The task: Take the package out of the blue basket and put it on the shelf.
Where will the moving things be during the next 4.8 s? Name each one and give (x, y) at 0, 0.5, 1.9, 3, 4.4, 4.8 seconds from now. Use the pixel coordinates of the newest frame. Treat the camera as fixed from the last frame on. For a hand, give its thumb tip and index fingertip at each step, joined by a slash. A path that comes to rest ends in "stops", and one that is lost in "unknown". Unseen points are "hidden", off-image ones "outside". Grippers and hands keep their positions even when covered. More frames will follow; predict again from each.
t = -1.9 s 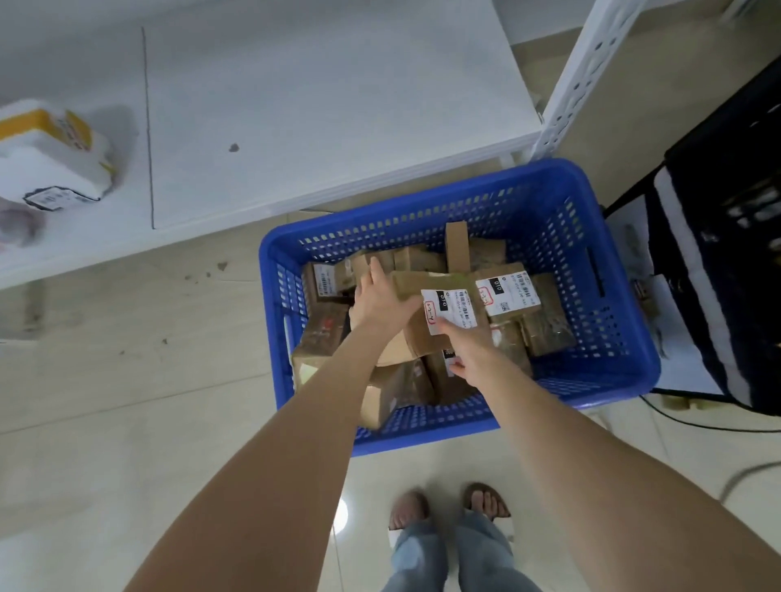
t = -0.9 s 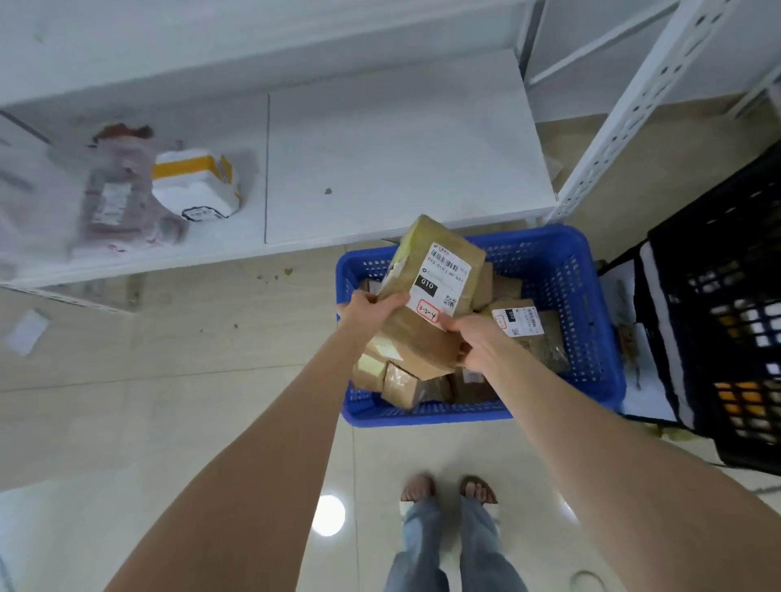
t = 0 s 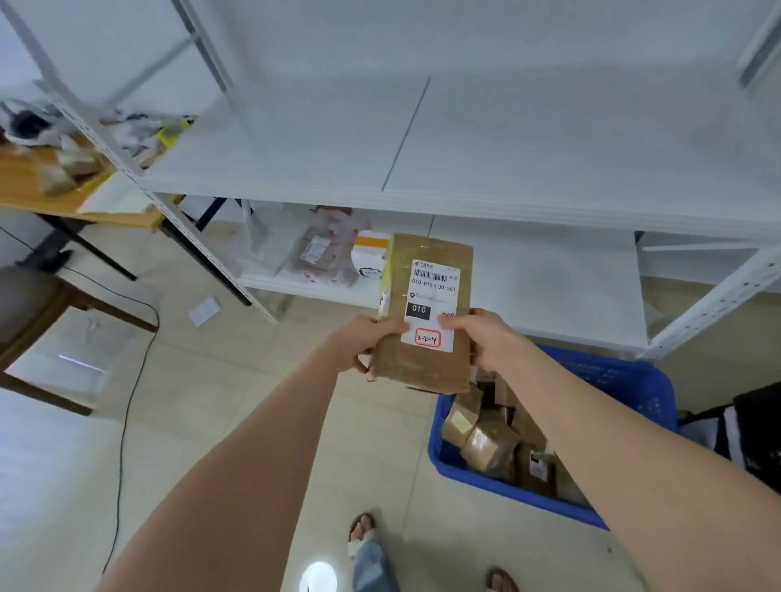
tall taped brown cardboard package: (426, 312) (289, 215) (175, 64) outside outside outside
left hand: (411, 327)/(398, 336) (264, 223)/(267, 227) (158, 73)/(174, 74) outside outside outside
right hand: (434, 326)/(441, 316) (297, 221)/(316, 220) (171, 69)/(191, 69) outside outside outside

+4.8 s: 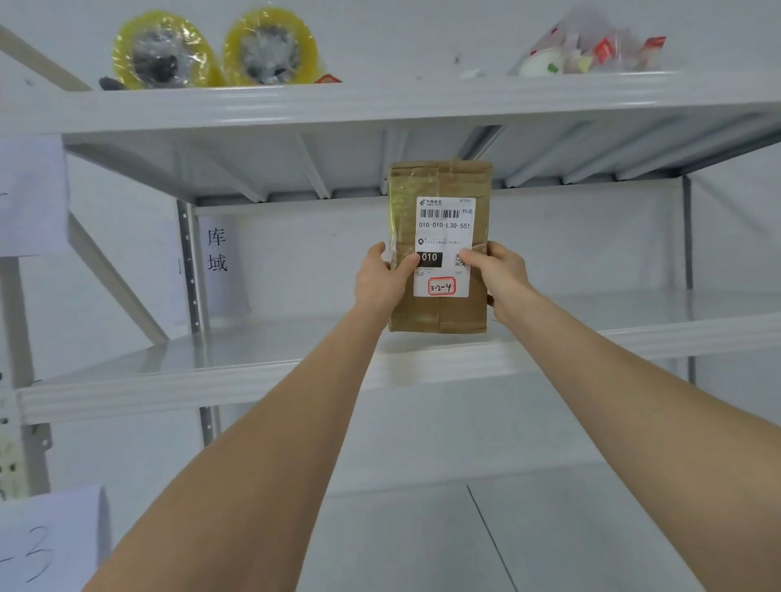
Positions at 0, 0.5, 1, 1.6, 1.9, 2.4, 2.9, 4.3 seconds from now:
tall taped brown cardboard package: (439, 247) (495, 259) (474, 262) (487, 262) (486, 261) (481, 262) (474, 264) (465, 263)
left hand: (416, 252)/(387, 244) (473, 263)/(462, 268) (463, 275)/(454, 273) (472, 288)/(450, 286) (472, 288)/(446, 286) (466, 300)/(449, 294) (459, 300)/(445, 294) (454, 297)/(443, 294)
right hand: (463, 253)/(461, 246) (524, 262)/(519, 258) (501, 269)/(498, 262) (516, 284)/(510, 284) (510, 279)/(516, 288) (506, 281)/(513, 280) (499, 283)/(507, 280) (486, 282)/(496, 283)

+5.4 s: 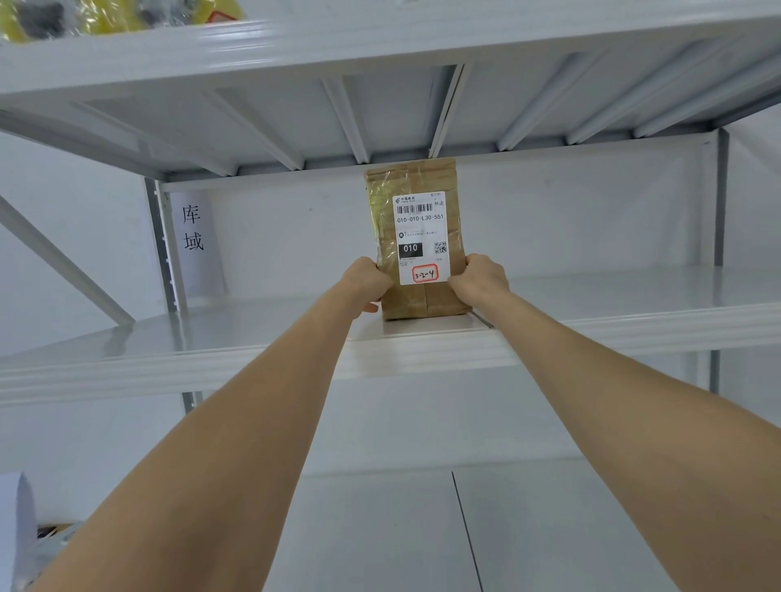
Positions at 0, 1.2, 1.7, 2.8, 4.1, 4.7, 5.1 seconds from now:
left hand: (385, 285)/(392, 284) (495, 407)/(488, 360) outside/(663, 591) outside outside outside outside
right hand: (452, 278)/(454, 273) (560, 427)/(600, 354) outside outside outside outside outside

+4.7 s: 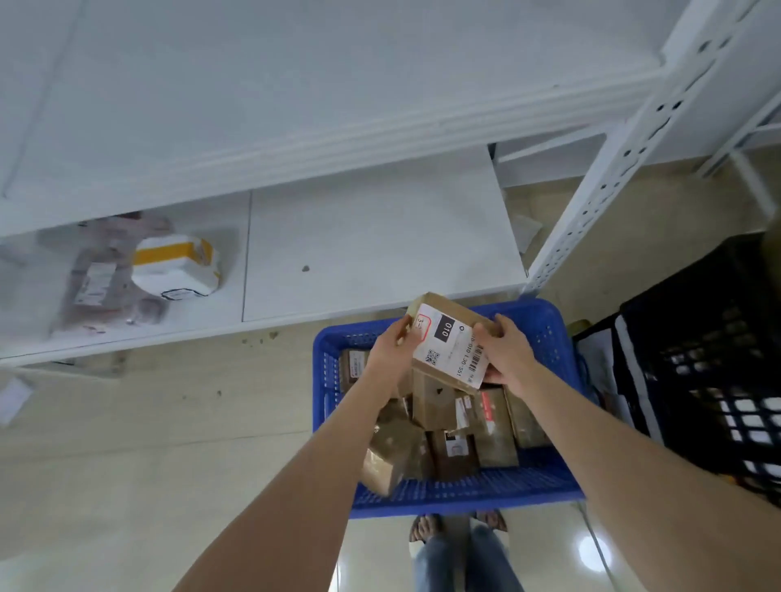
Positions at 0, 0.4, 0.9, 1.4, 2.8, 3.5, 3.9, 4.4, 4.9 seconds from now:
small square cardboard box with white label: (448, 342) (404, 293) (367, 164) outside hidden hidden hidden hidden hidden
left hand: (419, 328)/(415, 319) (358, 247)/(341, 279) (215, 85)/(181, 138) unknown
right hand: (475, 328)/(494, 316) (434, 249)/(437, 248) outside unknown

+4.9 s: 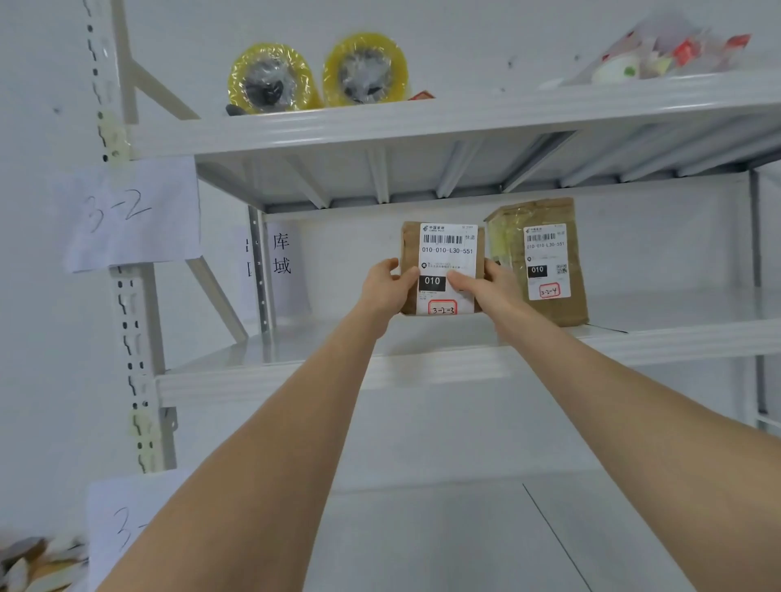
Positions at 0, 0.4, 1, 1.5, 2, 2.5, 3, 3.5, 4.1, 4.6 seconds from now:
small square cardboard box with white label: (443, 269) (463, 291) (473, 301) (472, 304) (461, 304) (457, 303) stops
left hand: (414, 269)/(397, 261) (438, 298)/(438, 290) (452, 308)/(433, 290) (451, 305)/(446, 304) (435, 305)/(435, 303) (429, 306)/(432, 303) (425, 309)/(433, 306) (427, 316)/(432, 318) (463, 314)/(463, 296) (665, 449)/(662, 427)
right hand: (448, 276)/(455, 262) (484, 291)/(481, 280) (505, 302)/(496, 294) (504, 298)/(502, 297) (493, 304)/(488, 308) (491, 304)/(488, 304) (488, 306)/(485, 303) (483, 312)/(483, 308) (516, 320)/(523, 293) (725, 462)/(719, 433)

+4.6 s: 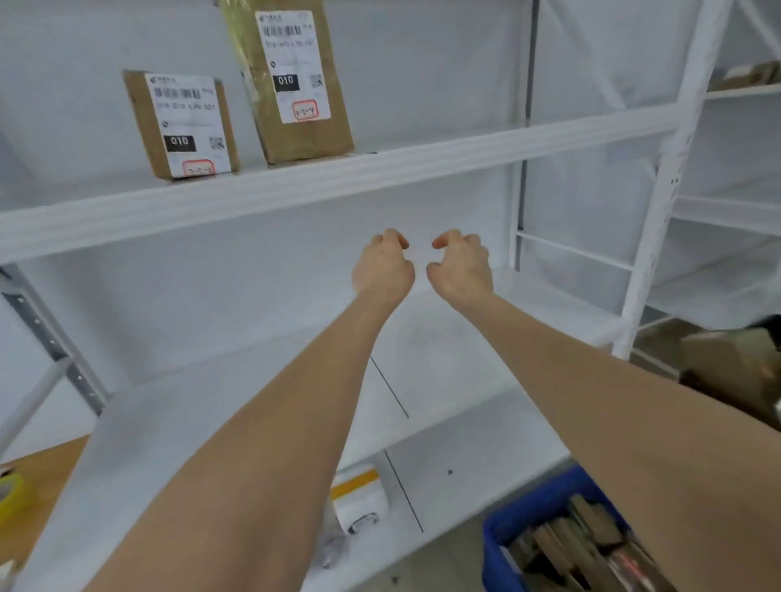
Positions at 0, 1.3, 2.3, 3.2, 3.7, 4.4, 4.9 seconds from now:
flat cardboard box with 060 label: (586, 555) (586, 555) (590, 553) (604, 521) (613, 463) (597, 381) (604, 356)
left hand: (397, 260)/(400, 242) (583, 430)/(579, 426) (595, 547)/(573, 546) (597, 516)/(581, 526) (583, 433)/(561, 450) (597, 379)/(570, 402) (610, 354)/(588, 373)
right hand: (437, 260)/(439, 238) (613, 423)/(610, 409) (594, 545)/(592, 527) (611, 504)/(608, 501) (615, 422)/(611, 435) (646, 363)/(631, 363) (650, 333)/(632, 334)

